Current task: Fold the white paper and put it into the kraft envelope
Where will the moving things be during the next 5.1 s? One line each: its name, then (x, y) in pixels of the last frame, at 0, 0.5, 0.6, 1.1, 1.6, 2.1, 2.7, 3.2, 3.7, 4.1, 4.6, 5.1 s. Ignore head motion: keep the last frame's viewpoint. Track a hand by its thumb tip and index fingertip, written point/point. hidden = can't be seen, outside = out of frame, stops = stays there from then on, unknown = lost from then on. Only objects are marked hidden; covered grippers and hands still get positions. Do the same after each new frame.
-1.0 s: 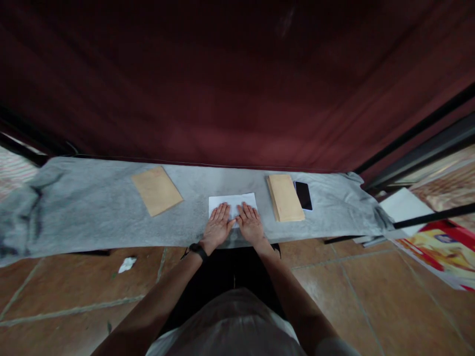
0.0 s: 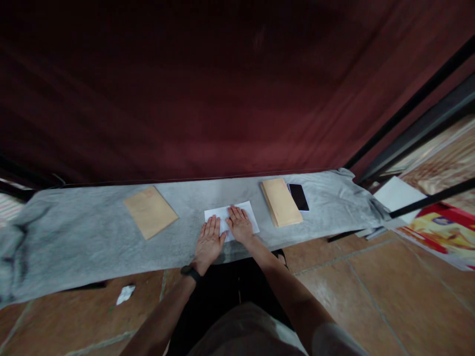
folded white paper: (231, 221) (231, 222) (231, 222) (231, 222) (230, 222) (231, 223) (232, 225) (236, 216) (238, 220) (239, 223) (239, 217) (238, 214)
left hand: (224, 233)/(218, 219) (225, 233)/(219, 219) (224, 233)/(218, 219) (237, 225)/(232, 212) (220, 229)/(213, 216) (218, 232)/(213, 219) (215, 231)/(211, 219) (233, 240)/(232, 221) (224, 245)/(234, 232) (222, 246)/(233, 237) (224, 230)/(225, 222) (224, 224)/(219, 212)
right hand: (227, 220)/(229, 209) (240, 216)/(243, 205) (242, 215)/(244, 205) (242, 215)/(245, 205) (242, 215)/(245, 205) (242, 210)/(240, 202) (245, 211)/(243, 209) (253, 215)/(255, 218) (257, 227)/(256, 220) (261, 243)/(255, 233) (255, 225)/(254, 226) (253, 218)/(253, 215)

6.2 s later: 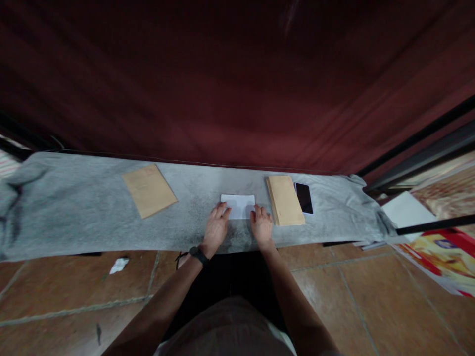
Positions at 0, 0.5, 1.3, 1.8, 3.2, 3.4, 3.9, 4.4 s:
left hand: (227, 218)/(232, 210) (239, 232)/(241, 216) (236, 234)/(229, 215) (239, 225)/(237, 210) (227, 214)/(225, 200) (230, 212)/(227, 198) (242, 211)/(238, 197) (231, 210)/(227, 197)
right hand: (253, 213)/(253, 207) (243, 217)/(243, 210) (244, 229)/(248, 215) (247, 228)/(249, 214) (245, 210)/(249, 199) (245, 210)/(249, 199) (246, 211)/(249, 199) (241, 207)/(247, 197)

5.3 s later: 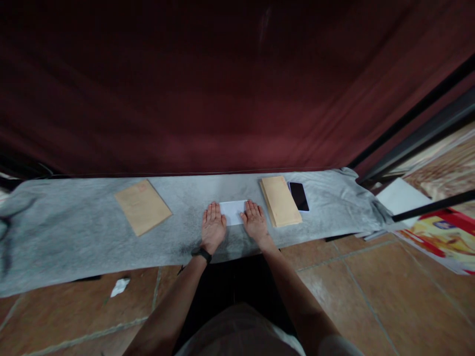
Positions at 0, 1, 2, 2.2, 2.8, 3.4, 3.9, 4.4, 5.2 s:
left hand: (222, 218)/(218, 205) (220, 220)/(212, 205) (220, 221)/(218, 224) (221, 221)/(218, 225) (218, 224)/(215, 219) (234, 230)/(227, 216) (228, 232)/(222, 217) (227, 230)/(224, 216) (229, 224)/(222, 211)
right hand: (242, 215)/(246, 203) (248, 216)/(246, 206) (250, 207)/(249, 204) (249, 210)/(251, 203) (228, 234)/(228, 221) (237, 235)/(238, 221) (240, 225)/(241, 214) (235, 223)/(236, 210) (238, 222)/(241, 209)

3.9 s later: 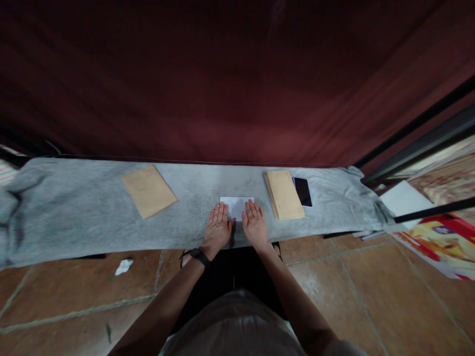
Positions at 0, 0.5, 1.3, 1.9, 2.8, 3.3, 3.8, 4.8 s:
left hand: (231, 221)/(226, 207) (230, 219)/(228, 205) (232, 214)/(226, 200) (229, 215)/(223, 201) (227, 222)/(223, 207) (235, 234)/(230, 217) (236, 232)/(231, 217) (236, 236)/(232, 219)
right hand: (243, 215)/(245, 205) (238, 213)/(240, 201) (241, 213)/(245, 200) (251, 214)/(255, 202) (242, 225)/(246, 211) (242, 225)/(246, 212) (243, 226)/(246, 212) (240, 229)/(243, 215)

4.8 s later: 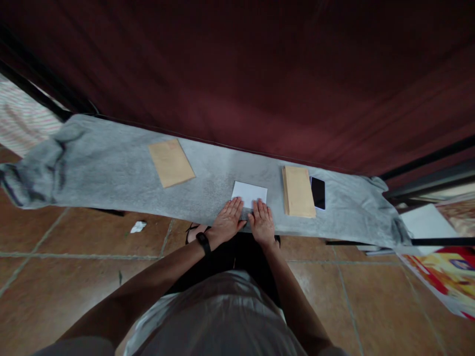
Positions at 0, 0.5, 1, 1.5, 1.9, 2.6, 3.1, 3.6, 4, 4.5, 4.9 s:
folded white paper: (249, 196) (249, 195) (251, 195) (250, 196) (249, 195) (248, 196) (249, 195) (249, 195) (255, 187) (253, 197) (253, 197)
left hand: (245, 221)/(243, 204) (256, 207)/(255, 193) (245, 199)/(243, 186) (242, 199)/(243, 186) (240, 198)/(239, 184) (233, 200)/(232, 187) (233, 199)/(233, 190) (233, 198)/(230, 180) (238, 195)/(243, 178) (250, 213)/(251, 199) (249, 208)/(252, 196)
right hand: (250, 215)/(254, 202) (252, 215)/(254, 202) (251, 211)/(254, 201) (246, 196)/(248, 187) (253, 198)/(258, 188) (260, 201)/(265, 191) (260, 201)/(264, 189) (264, 189)/(258, 186) (265, 196)/(259, 193) (265, 211)/(258, 207) (257, 206)/(258, 195)

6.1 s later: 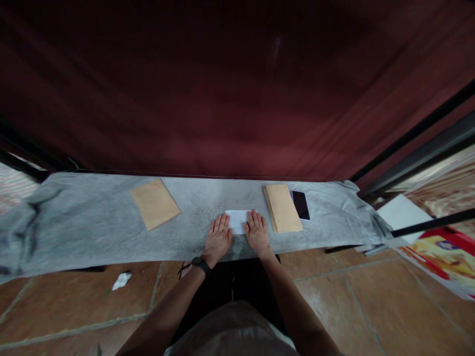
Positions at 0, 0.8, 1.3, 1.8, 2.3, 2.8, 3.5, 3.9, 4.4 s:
kraft envelope: (156, 204) (156, 204) (156, 204) (156, 204) (156, 204) (156, 204) (156, 204) (155, 203) (181, 208)
left hand: (229, 231)/(230, 217) (234, 229)/(231, 215) (227, 233)/(226, 220) (226, 245)/(231, 231) (228, 255)/(228, 238) (230, 259)/(229, 238) (224, 251)/(223, 234) (159, 226)/(161, 220) (195, 229)/(198, 225)

